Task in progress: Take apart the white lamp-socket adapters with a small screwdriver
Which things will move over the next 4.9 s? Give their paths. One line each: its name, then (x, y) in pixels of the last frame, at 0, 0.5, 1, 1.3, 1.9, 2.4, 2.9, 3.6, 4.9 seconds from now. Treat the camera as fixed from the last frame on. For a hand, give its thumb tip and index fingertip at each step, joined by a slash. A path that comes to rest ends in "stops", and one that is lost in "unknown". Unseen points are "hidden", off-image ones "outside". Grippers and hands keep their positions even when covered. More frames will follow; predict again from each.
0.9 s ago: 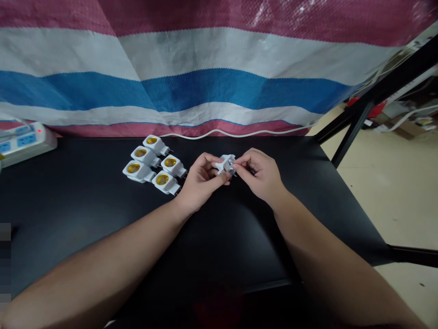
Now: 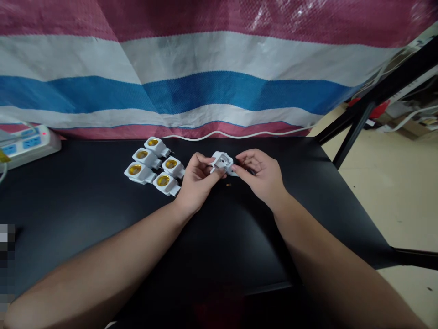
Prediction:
white lamp-socket adapter: (222, 163) (225, 165) (229, 171) (229, 171) (225, 162) (230, 163) (228, 166) (232, 161) (232, 166)
left hand: (227, 169)/(210, 164) (230, 176)/(217, 168) (232, 179)/(220, 170) (235, 183)/(220, 170) (227, 168)/(217, 153) (225, 173)/(227, 163) (228, 176)/(228, 168) (233, 181)/(229, 160) (230, 177)/(227, 160)
right hand: (231, 167)/(236, 160) (234, 165)/(234, 159) (233, 166)/(241, 167) (237, 163)/(237, 164) (237, 173)/(237, 166) (236, 164)/(245, 162) (239, 169)/(231, 165) (236, 171)/(236, 162) (233, 178)/(230, 159)

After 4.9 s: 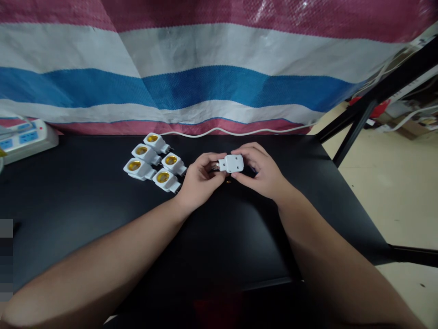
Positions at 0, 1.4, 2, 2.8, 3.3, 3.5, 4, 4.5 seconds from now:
left hand: (230, 174)/(227, 157) (225, 160)/(220, 160) (224, 158)/(219, 159) (225, 161)/(219, 160) (227, 164)/(222, 162) stops
right hand: (233, 175)/(230, 156) (235, 175)/(234, 154) (237, 173)/(239, 153) (235, 176)/(236, 156) (237, 176)/(236, 158) stops

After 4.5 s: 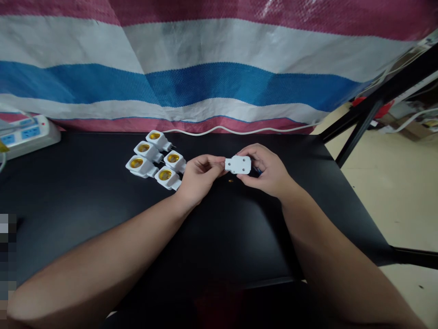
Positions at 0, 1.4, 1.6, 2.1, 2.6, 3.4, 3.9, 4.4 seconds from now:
white lamp-socket adapter: (239, 164) (244, 163) (247, 159) (245, 163) stops
left hand: (230, 163)/(226, 161) (238, 175)/(228, 160) (234, 168)/(227, 161) (234, 165)/(229, 164) (236, 167)/(232, 166) (237, 169)/(231, 167) (235, 169)/(230, 166) (233, 168)/(230, 165)
right hand: (239, 177)/(238, 159) (241, 159)/(238, 155) (245, 156)/(242, 152) (242, 160)/(240, 155) (242, 161)/(241, 156) (242, 162)/(240, 156) stops

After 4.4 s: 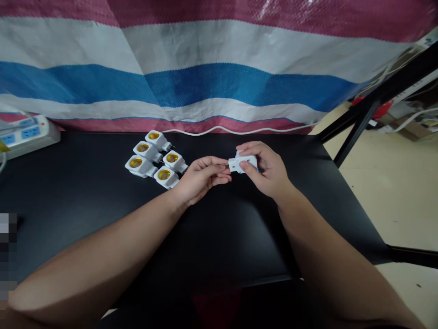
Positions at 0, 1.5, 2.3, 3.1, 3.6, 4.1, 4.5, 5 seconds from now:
white lamp-socket adapter: (243, 163) (246, 162) (248, 163) (246, 165) (241, 163) (231, 161) (237, 158) (251, 142)
left hand: (231, 168)/(228, 165) (232, 171)/(224, 170) (234, 172)/(229, 172) (235, 174)/(228, 163) (235, 171)/(231, 166) (227, 162)/(222, 153) (227, 165)/(221, 152) (229, 174)/(224, 164)
right hand: (240, 165)/(239, 157) (243, 157)/(241, 153) (238, 163)/(244, 156) (237, 165)/(242, 159) (236, 167)/(238, 159) (232, 175)/(230, 153) (236, 167)/(235, 150) (256, 149)/(250, 135)

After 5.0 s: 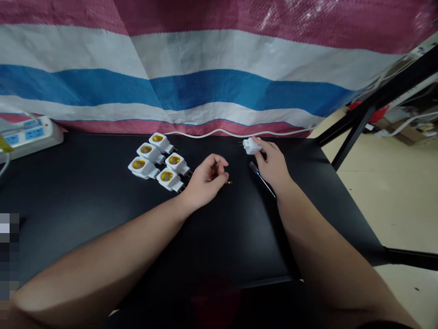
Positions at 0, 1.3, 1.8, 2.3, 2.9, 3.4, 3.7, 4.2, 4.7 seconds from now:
white lamp-socket adapter: (177, 164) (177, 164) (190, 168) (203, 173) (234, 203) stops
small blue-handled screwdriver: (262, 179) (262, 179) (261, 180) (256, 161) (274, 171) (265, 172) (260, 179) stops
left hand: (231, 176)/(226, 167) (232, 183)/(232, 182) (195, 160)/(198, 150) (207, 168)/(206, 161) (227, 204)/(236, 193) (228, 204)/(244, 186) (230, 202)/(246, 190) (231, 203)/(248, 188) (232, 203)/(247, 192)
right hand: (256, 152)/(251, 138) (254, 157)/(255, 159) (248, 171)/(248, 170) (248, 147)/(246, 152) (301, 128)/(286, 153) (293, 136)/(273, 157) (277, 147)/(265, 159) (265, 153)/(264, 158) (275, 149)/(273, 159)

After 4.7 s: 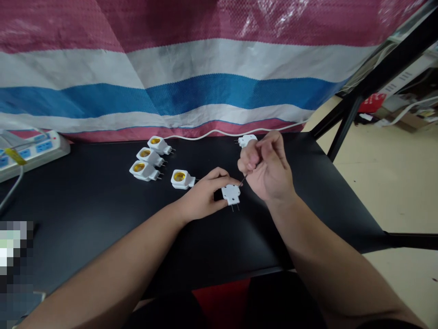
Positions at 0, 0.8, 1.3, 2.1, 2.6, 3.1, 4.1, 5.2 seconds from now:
small blue-handled screwdriver: (251, 169) (248, 172) (241, 175) (241, 172) (280, 270) hidden hidden hidden
right hand: (259, 141)/(262, 152) (255, 146)/(258, 152) (243, 157)/(239, 159) (243, 158)/(240, 168) (231, 154)/(231, 165) (224, 161)/(228, 171) (248, 289)/(248, 296) (332, 195)/(313, 210)

